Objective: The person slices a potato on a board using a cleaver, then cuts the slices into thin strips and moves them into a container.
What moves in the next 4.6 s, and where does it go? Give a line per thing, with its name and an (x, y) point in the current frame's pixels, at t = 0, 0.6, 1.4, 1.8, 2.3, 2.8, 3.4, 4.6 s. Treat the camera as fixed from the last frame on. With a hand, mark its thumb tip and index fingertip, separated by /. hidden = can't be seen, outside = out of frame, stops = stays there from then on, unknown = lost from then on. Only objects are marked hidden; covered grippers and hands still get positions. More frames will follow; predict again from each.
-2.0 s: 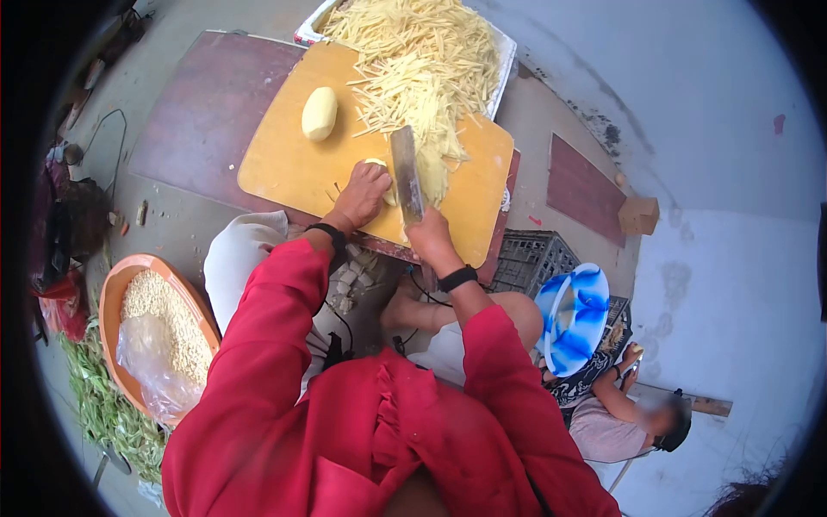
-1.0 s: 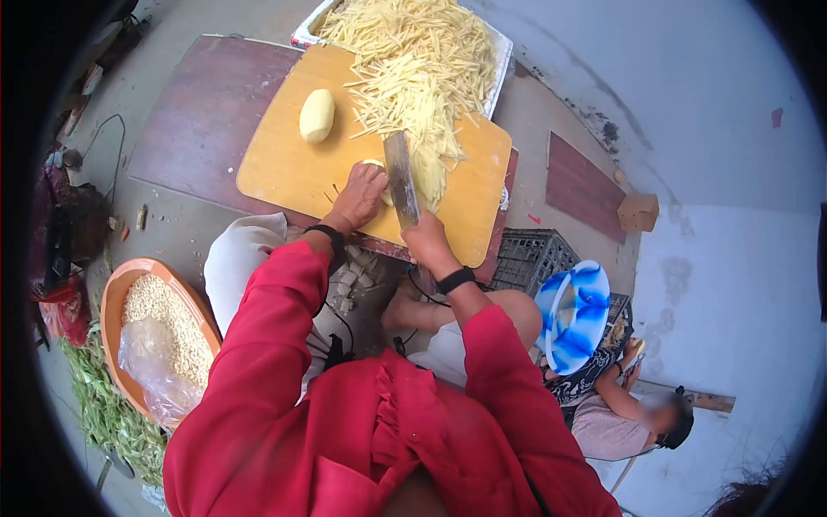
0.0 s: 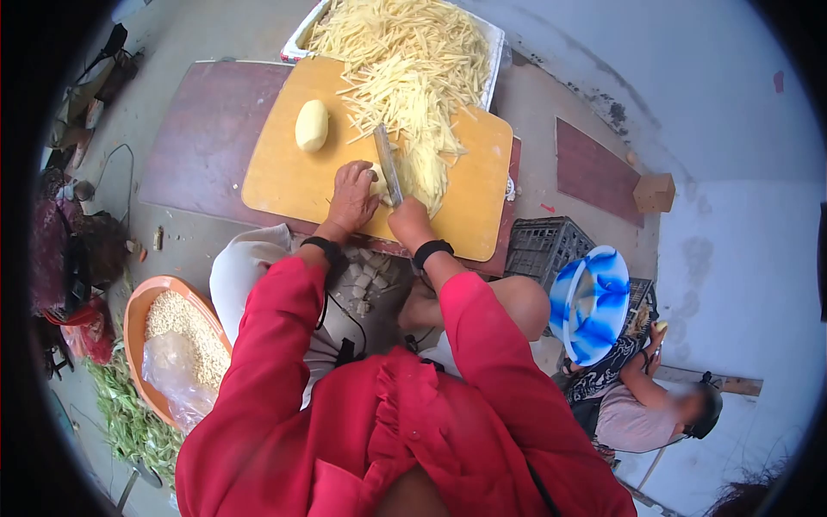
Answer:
right hand: (398, 210)/(400, 210) (398, 210)/(400, 209) (401, 223)/(404, 220) (401, 206)/(405, 201) (401, 229)/(404, 231) (398, 211)/(401, 213) (402, 221)/(407, 217) (407, 216)/(412, 212)

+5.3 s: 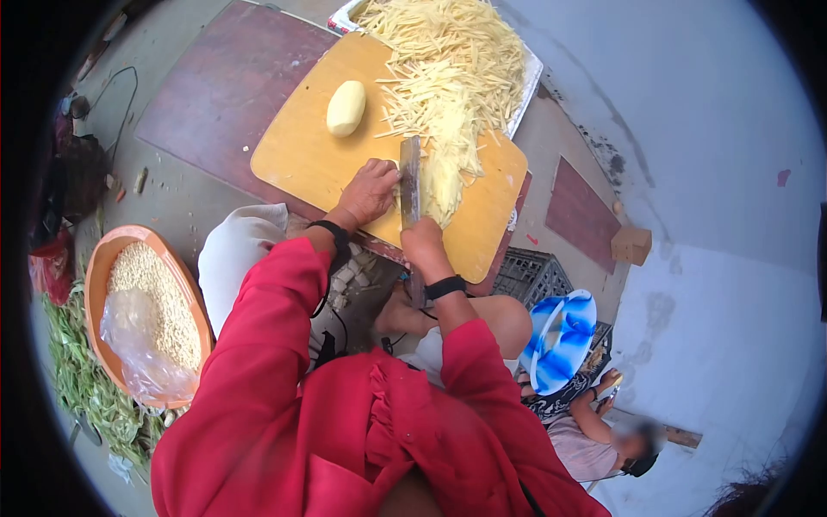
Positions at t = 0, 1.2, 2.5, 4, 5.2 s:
steel cleaver with wooden handle: (410, 190) (407, 179) (418, 183) (420, 169) (404, 179)
right hand: (411, 231)/(410, 236) (407, 220)/(408, 225) (420, 222)/(424, 218) (413, 204)/(415, 205) (408, 217)/(415, 214)

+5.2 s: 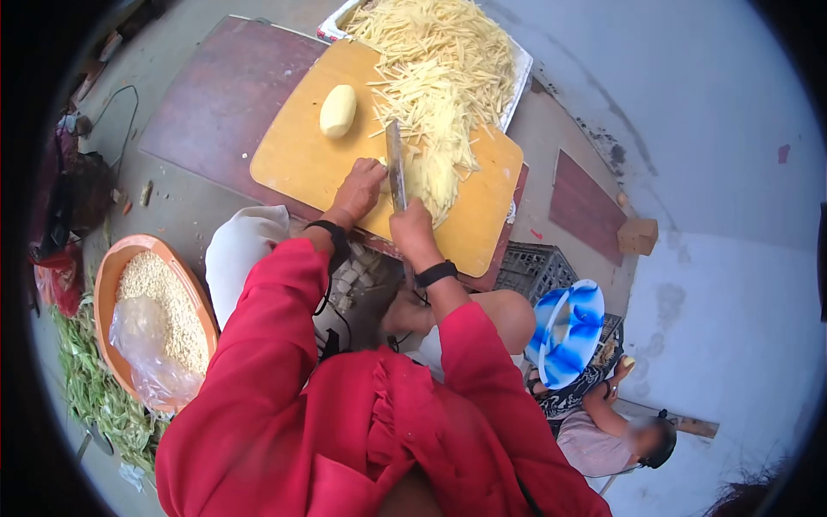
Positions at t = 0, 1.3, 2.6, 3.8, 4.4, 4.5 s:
right hand: (403, 211)/(410, 209) (404, 201)/(402, 203) (393, 214)/(396, 212) (400, 198)/(398, 195) stops

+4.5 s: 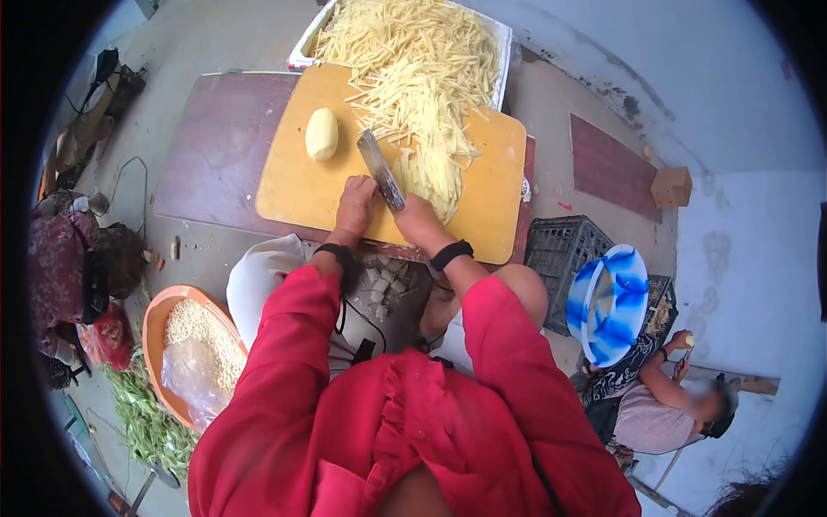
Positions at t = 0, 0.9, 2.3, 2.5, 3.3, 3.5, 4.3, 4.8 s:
steel cleaver with wooden handle: (384, 177) (382, 177) (426, 153) (466, 152) (535, 136) (535, 136) (541, 137) (545, 135)
bunch of thin potato strips: (430, 181) (430, 181) (430, 181) (426, 188) (460, 145) (466, 162) (464, 147) (475, 145)
left hand: (372, 192)/(374, 193) (370, 189)/(372, 189) (378, 173)/(362, 165) (410, 204)/(384, 171) (411, 126)/(404, 116) (423, 166)/(419, 133) (428, 176)/(427, 176) (453, 204)/(469, 189)
right hand: (402, 207)/(401, 206) (401, 210)/(401, 208) (432, 191)/(430, 191) (452, 178)/(453, 184) (516, 149)/(519, 154) (520, 150)/(522, 152) (525, 144)/(527, 150) (529, 143)/(534, 154)

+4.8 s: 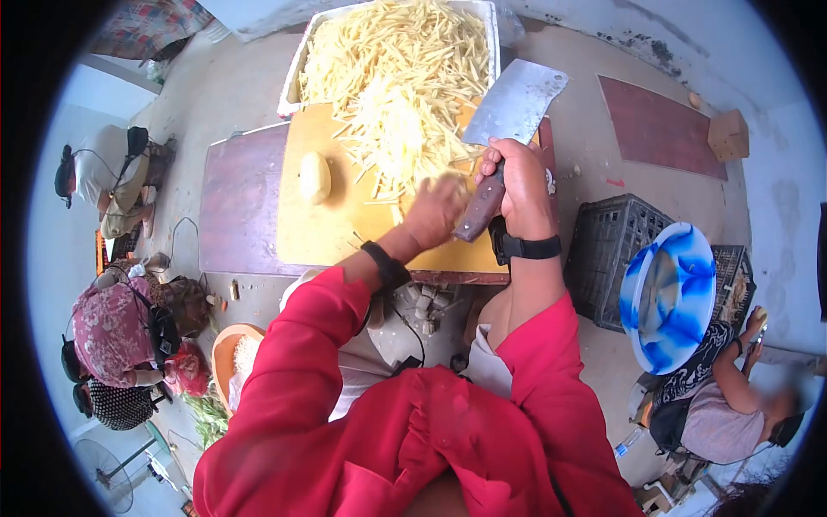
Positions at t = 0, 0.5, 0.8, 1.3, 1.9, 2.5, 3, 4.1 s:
steel cleaver with wooden handle: (508, 120) (501, 119) (495, 116) (486, 121) (485, 116) (488, 118) (503, 124) (489, 118)
bunch of thin potato strips: (419, 163) (418, 140) (397, 132) (389, 157) (392, 135) (390, 133) (390, 133) (380, 136)
left hand: (453, 219)/(467, 198) (416, 163)/(425, 153) (390, 126)/(386, 117) (396, 206)/(387, 190) (416, 178)/(409, 150) (425, 208)/(410, 201) (460, 240)/(448, 234) (390, 173)/(382, 169)
right hand: (492, 136)/(500, 148) (489, 137)/(489, 141) (479, 133)/(484, 139) (472, 139)/(479, 149) (473, 133)/(477, 142) (475, 137)/(480, 145) (490, 139)/(495, 149) (477, 140)/(480, 145)

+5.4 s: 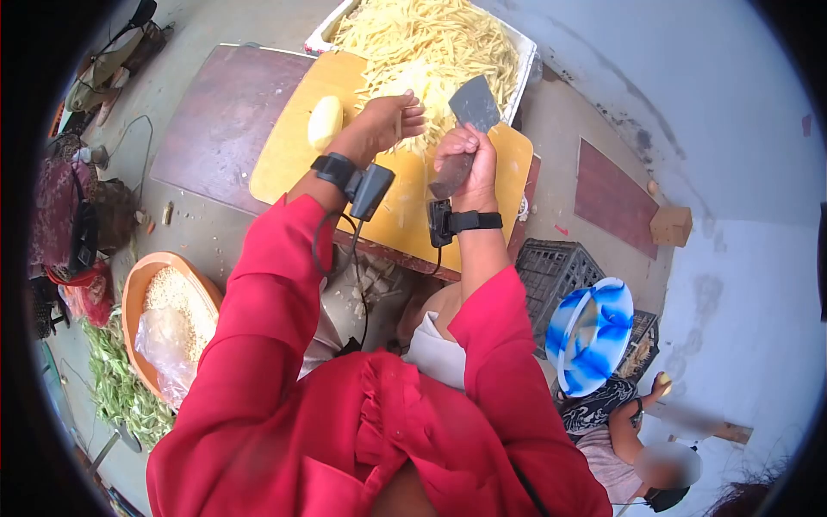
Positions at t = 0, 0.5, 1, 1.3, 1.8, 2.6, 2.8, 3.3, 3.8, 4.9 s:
steel cleaver with wooden handle: (472, 116) (492, 116) (527, 128) (558, 108) (527, 100) (517, 110) (503, 107) (469, 105) (485, 117) (490, 97)
left hand: (411, 88)/(420, 101) (443, 153)/(447, 180) (451, 165)/(473, 199) (472, 207)/(491, 210) (470, 218)/(482, 212) (477, 201)/(471, 191) (469, 205)/(478, 186) (441, 157)/(443, 159) (434, 182)/(436, 176) (429, 195)/(427, 162)
right hand: (469, 123)/(475, 137) (488, 111)/(485, 118) (516, 120)/(514, 131) (521, 120)/(520, 120) (493, 126)/(496, 127) (488, 135)/(496, 132) (474, 134)/(483, 139) (505, 130)/(494, 128) (509, 135)/(509, 127) (448, 144)/(451, 148)

